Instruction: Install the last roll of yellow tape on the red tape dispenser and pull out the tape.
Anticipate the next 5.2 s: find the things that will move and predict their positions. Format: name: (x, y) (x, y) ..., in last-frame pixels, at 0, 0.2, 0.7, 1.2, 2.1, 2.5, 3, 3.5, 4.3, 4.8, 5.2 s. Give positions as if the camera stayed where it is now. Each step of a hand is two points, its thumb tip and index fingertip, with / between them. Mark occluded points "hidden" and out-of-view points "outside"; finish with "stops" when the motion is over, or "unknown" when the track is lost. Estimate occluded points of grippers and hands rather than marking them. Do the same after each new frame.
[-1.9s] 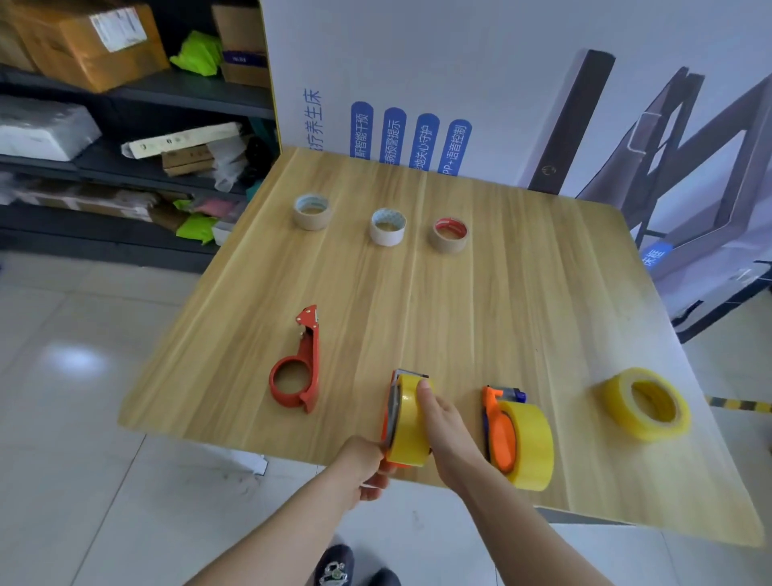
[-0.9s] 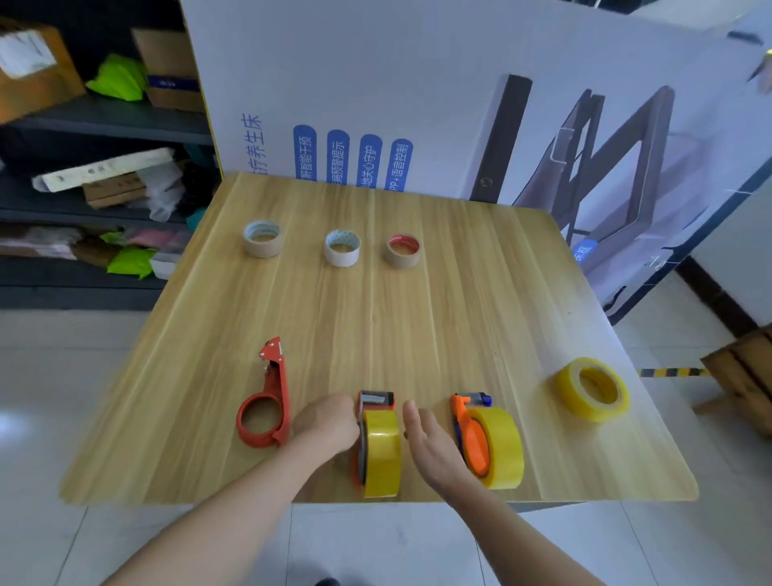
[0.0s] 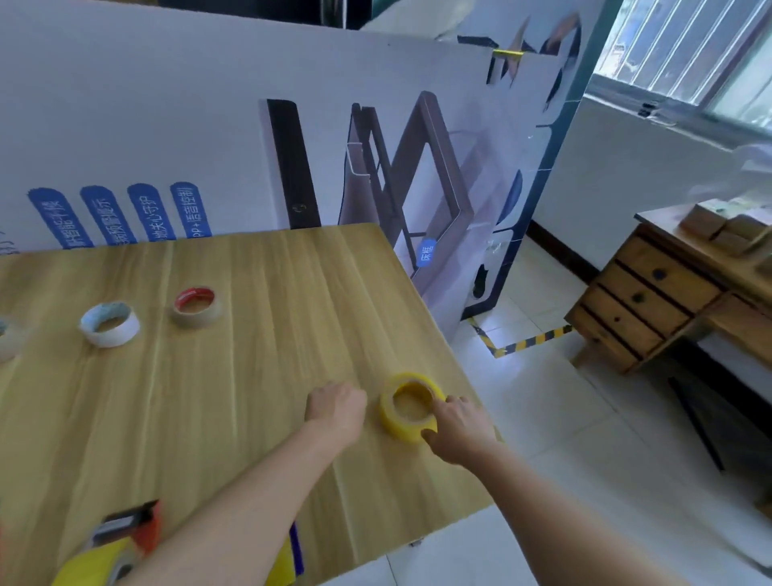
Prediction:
yellow tape roll: (411, 406) (411, 406) (414, 400) (383, 341) (149, 338) outside outside outside outside outside outside
left hand: (349, 406)/(351, 404) (381, 414)/(387, 401) (406, 422)/(401, 407) (378, 309)/(375, 314) (48, 246)/(164, 305) unknown
right hand: (421, 426)/(435, 412) (438, 424)/(441, 398) (422, 423)/(423, 404) (402, 322)/(403, 335) (141, 358)/(83, 312) outside unknown

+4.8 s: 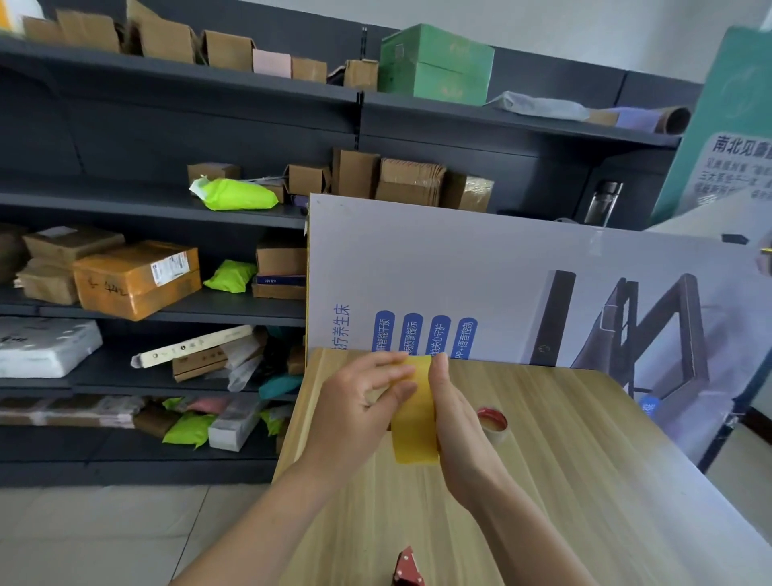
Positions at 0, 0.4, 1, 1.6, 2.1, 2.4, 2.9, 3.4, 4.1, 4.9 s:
yellow tape roll: (415, 411) (436, 429) (429, 448) (420, 461) outside outside outside outside outside (419, 468)
red tape dispenser: (407, 569) (407, 569) (407, 569) (407, 569) (407, 569) (407, 569) outside outside (411, 581) (424, 414)
left hand: (416, 378)/(417, 360) (426, 396)/(422, 396) (383, 373)/(398, 395) (431, 441)/(412, 439) (376, 561)/(369, 542) outside outside outside (378, 525)/(382, 539) (455, 472)/(439, 449)
right hand: (435, 352)/(399, 349) (446, 370)/(417, 385) (415, 426)/(411, 425) (400, 475)/(408, 475) (429, 523)/(433, 534) outside outside outside outside/(429, 576) (461, 450)/(413, 461)

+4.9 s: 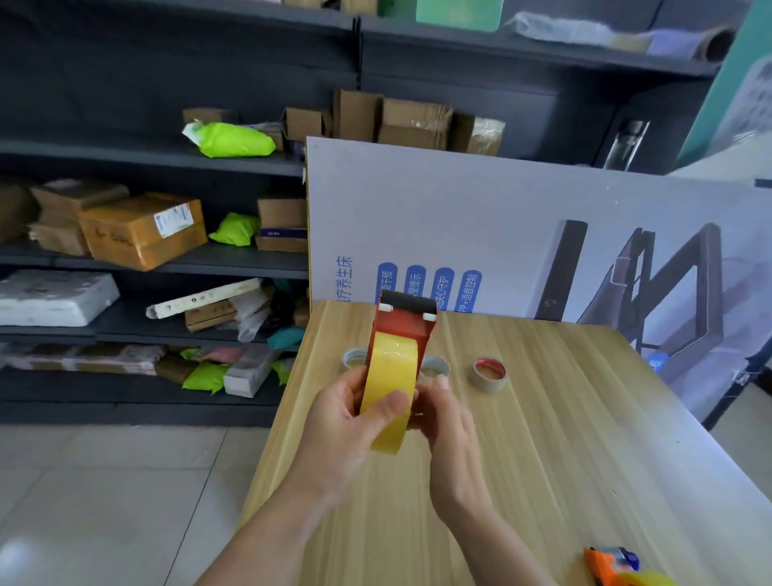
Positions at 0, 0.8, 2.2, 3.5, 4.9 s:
yellow tape roll: (390, 391) (385, 398) (365, 420) (354, 448) (368, 442)
red tape dispenser: (401, 344) (380, 349) (358, 397) (346, 429) (370, 407)
left hand: (419, 391)/(411, 375) (384, 361)/(382, 362) (314, 240)/(317, 257) (264, 205)/(275, 218) (215, 215)/(225, 223)
right hand: (434, 377)/(388, 388) (366, 383)/(355, 372) (342, 408)/(347, 422) (342, 413)/(336, 438) (364, 422)/(359, 448)

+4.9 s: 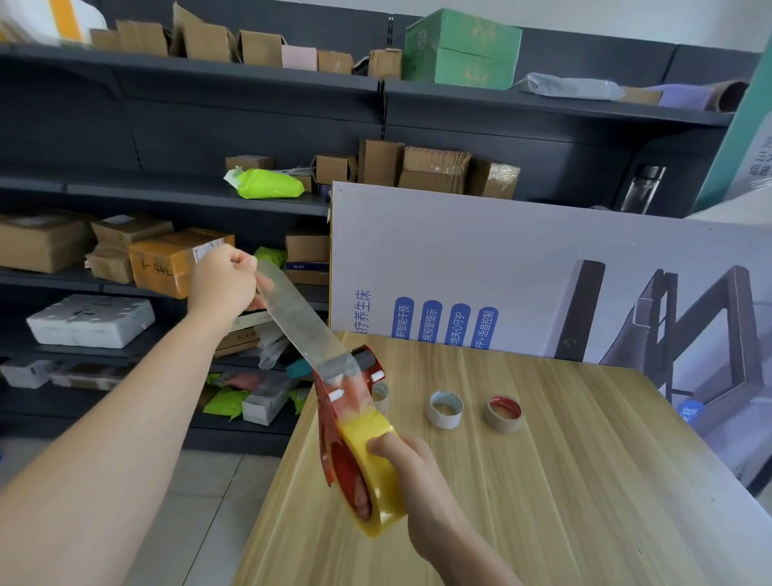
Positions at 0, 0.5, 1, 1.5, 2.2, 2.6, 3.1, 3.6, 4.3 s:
yellow tape roll: (368, 471) (374, 468) (386, 480) (397, 461) (399, 430) (389, 451) (394, 535) outside outside
red tape dispenser: (346, 423) (351, 422) (358, 435) (373, 418) (378, 399) (371, 416) (386, 500) outside outside
left hand: (246, 254)/(254, 262) (264, 275)/(272, 282) (303, 226)/(308, 235) (302, 316)/(311, 322) (339, 429)/(354, 432) (348, 456)/(366, 462) (365, 568)/outside outside outside
right hand: (366, 451)/(359, 476) (387, 432)/(379, 480) (390, 447)/(372, 478) (415, 431)/(400, 480) (422, 392)/(399, 420) (407, 408)/(380, 431) (405, 477)/(382, 507) outside outside

